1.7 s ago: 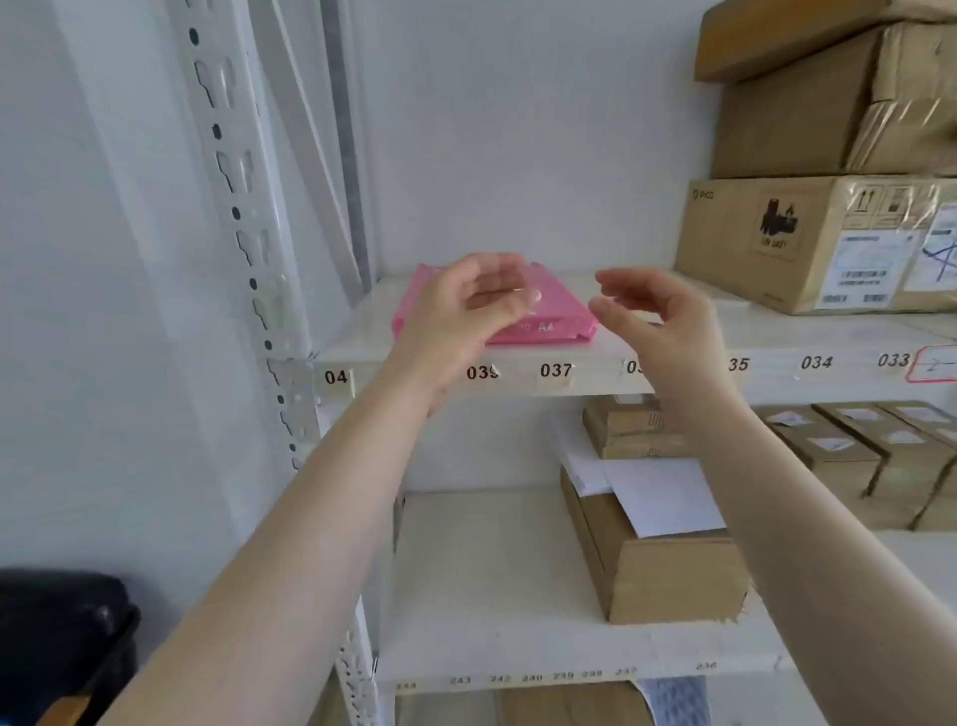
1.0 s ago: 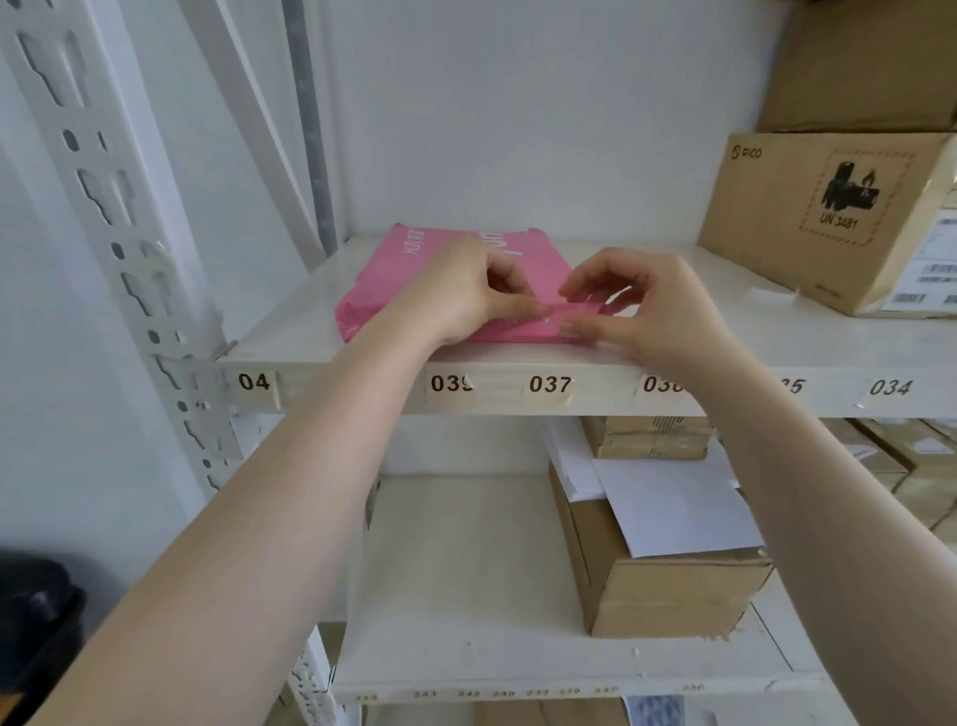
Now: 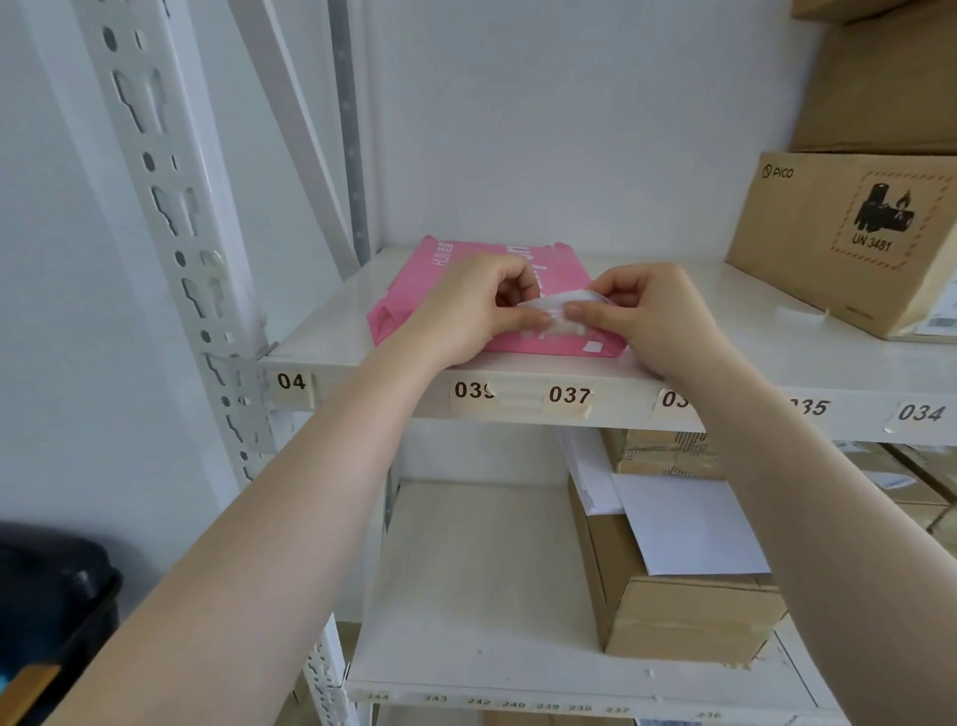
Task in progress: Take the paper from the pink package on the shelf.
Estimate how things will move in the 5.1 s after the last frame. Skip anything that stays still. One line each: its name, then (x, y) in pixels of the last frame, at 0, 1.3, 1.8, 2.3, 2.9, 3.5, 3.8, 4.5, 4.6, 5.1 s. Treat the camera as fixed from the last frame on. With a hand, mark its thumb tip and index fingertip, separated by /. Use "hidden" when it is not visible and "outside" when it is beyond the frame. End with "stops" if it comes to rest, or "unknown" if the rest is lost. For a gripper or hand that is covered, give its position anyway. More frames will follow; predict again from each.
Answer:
stack of white paper: hidden hidden hidden hidden hidden (463, 338) (463, 338) (494, 324) stops
left hand: (558, 322)/(534, 313) (566, 356)/(564, 341) (490, 341)/(465, 307) (483, 323)/(460, 317) (491, 317)/(467, 303) (480, 357)/(477, 307) (488, 348)/(486, 308) (487, 323)/(483, 314) (485, 323)/(478, 319) (487, 305)/(477, 312)
right hand: (564, 311)/(575, 312) (568, 313)/(571, 307) (491, 333)/(489, 317) (476, 310)/(495, 312) (476, 293)/(495, 307) (494, 349)/(502, 304) (525, 298)/(543, 313) (518, 291)/(528, 298) stops

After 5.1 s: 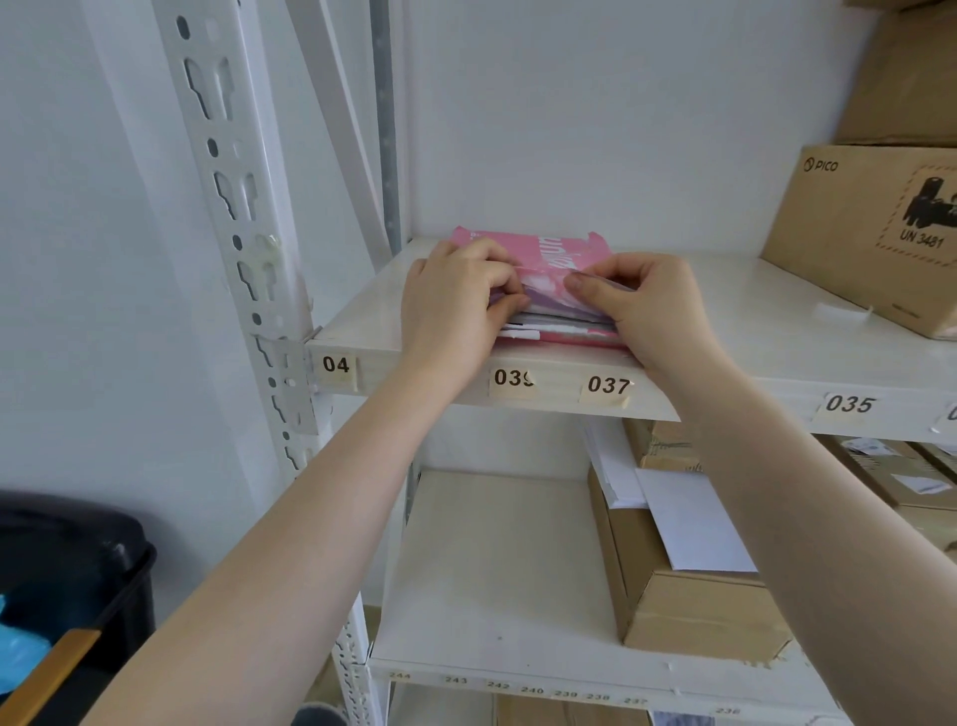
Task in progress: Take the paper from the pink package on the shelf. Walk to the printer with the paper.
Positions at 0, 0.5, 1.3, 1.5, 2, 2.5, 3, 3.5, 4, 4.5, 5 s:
stack of white paper: (553, 310) (562, 307) (589, 459) (596, 493) (548, 565) outside outside hidden hidden hidden hidden
left hand: (528, 294)/(518, 301) (535, 291)/(523, 302) (531, 525)/(517, 516) (474, 503)/(432, 472) (441, 507)/(464, 514) outside outside unknown
right hand: (563, 276)/(570, 287) (567, 274)/(577, 274) (627, 437)/(612, 436) (622, 456)/(615, 457) (610, 528)/(603, 529) outside outside unknown

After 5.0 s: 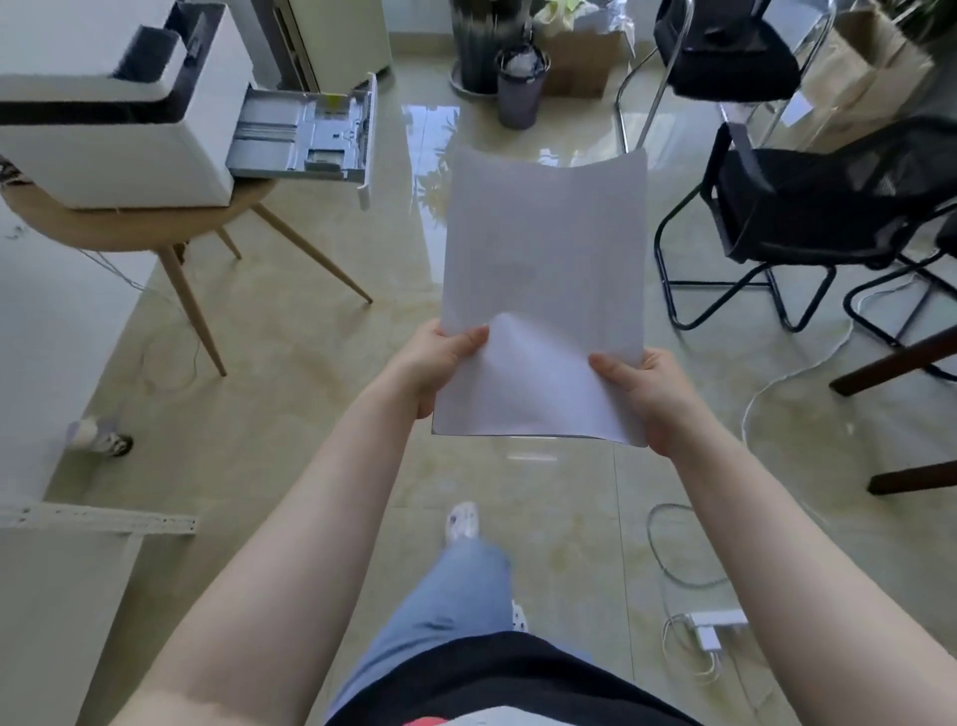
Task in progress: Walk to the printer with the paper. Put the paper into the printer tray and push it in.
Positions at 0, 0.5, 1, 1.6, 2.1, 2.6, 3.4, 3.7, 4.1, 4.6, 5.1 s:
stack of white paper: (544, 296) (584, 91) (578, 6) outside outside (320, 36) (294, 114) stops
left hand: (488, 328)/(491, 330) (540, 116)/(540, 126) (549, 25)/(549, 35) outside outside (334, 46)/(334, 63) (298, 123)/(303, 146) (299, 128)/(306, 154) (298, 125)/(301, 147) (298, 137)/(303, 165) (301, 139)/(308, 151)
right hand: (589, 358)/(584, 360) (617, 135)/(611, 135) (610, 34)/(604, 42) outside outside (341, 19)/(346, 33) (317, 100)/(317, 93) (319, 102)/(322, 101) stops

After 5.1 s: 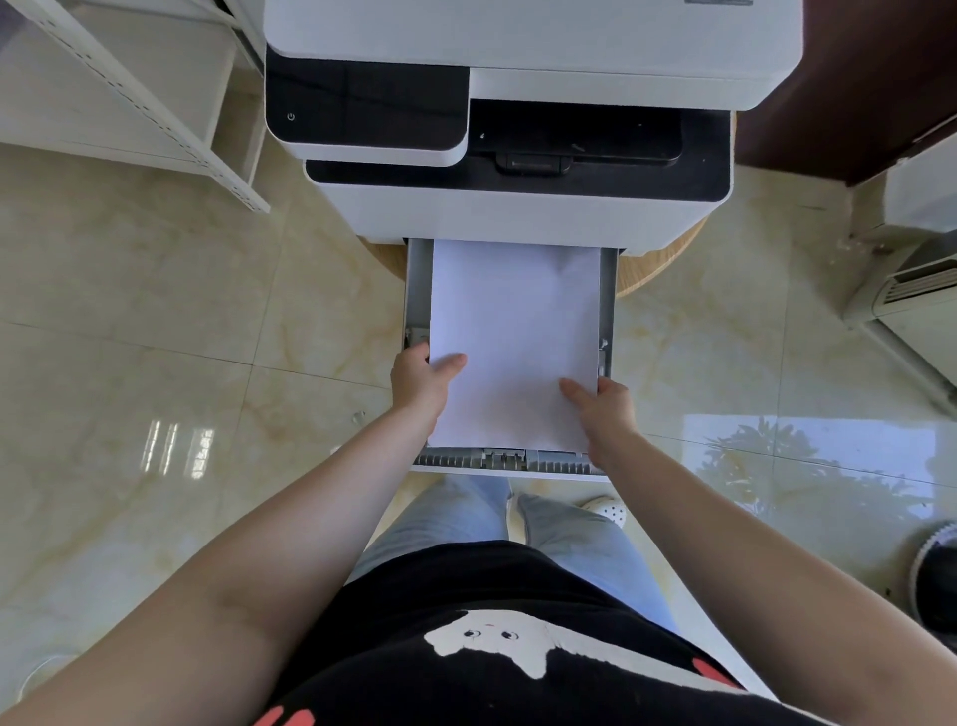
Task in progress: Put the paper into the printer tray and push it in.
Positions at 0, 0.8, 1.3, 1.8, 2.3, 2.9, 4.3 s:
left hand: (462, 355)/(451, 363) (458, 373)/(432, 347) (490, 423)/(395, 344) (496, 435)/(403, 342) (492, 430)/(409, 343) (465, 386)/(404, 366) (446, 434)/(418, 386)
right hand: (561, 381)/(565, 383) (560, 399)/(577, 390) (530, 429)/(624, 364) (519, 439)/(621, 365) (524, 435)/(621, 367) (552, 392)/(604, 379) (537, 438)/(606, 377)

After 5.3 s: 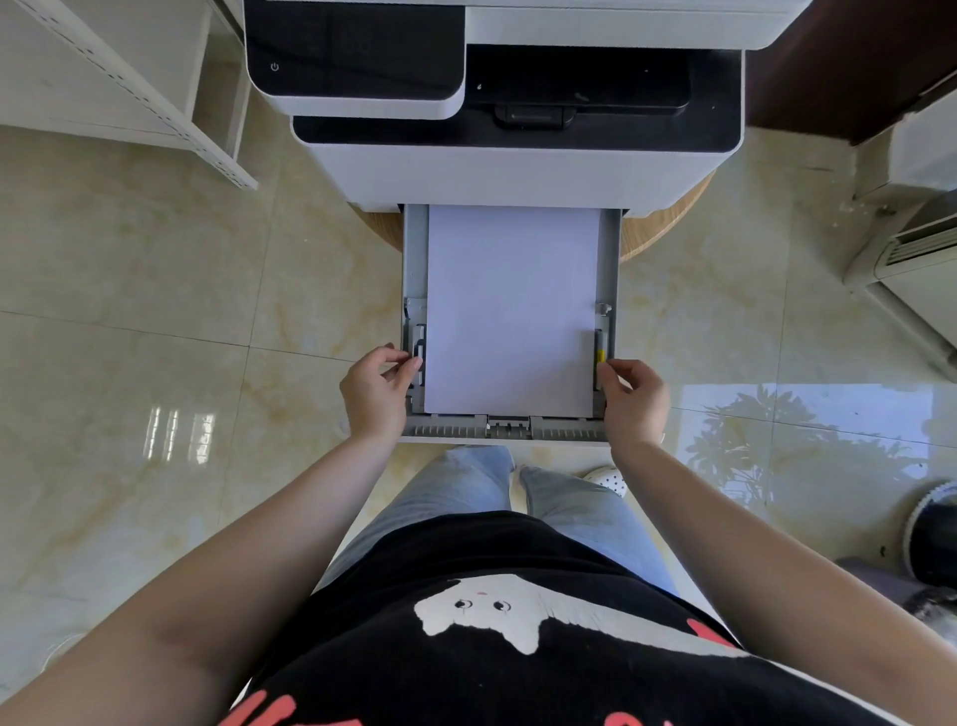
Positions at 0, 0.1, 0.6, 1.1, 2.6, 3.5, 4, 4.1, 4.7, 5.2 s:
stack of white paper: (511, 304) (511, 304) (511, 304) (511, 304) (511, 304) (511, 253) (513, 229) (514, 224) (514, 215) hidden
gray printer paper tray: (510, 322) (510, 322) (510, 322) (510, 322) (510, 322) (510, 279) (512, 241) (513, 235) (512, 223) (505, 215)
left hand: (415, 359)/(407, 358) (416, 358)/(411, 359) (431, 352)/(414, 360) (422, 353)/(418, 361) (482, 454)/(489, 462) (481, 351)/(484, 356) (481, 273)/(478, 286) (480, 260)/(477, 272) (483, 237)/(479, 250) (487, 215)/(482, 228)
right hand: (606, 366)/(602, 367) (605, 364)/(598, 371) (593, 361)/(596, 370) (597, 362)/(601, 368) (564, 443)/(556, 448) (566, 355)/(559, 355) (558, 274)/(553, 283) (557, 259)/(550, 271) (542, 240)/(540, 251) (527, 218)/(534, 230)

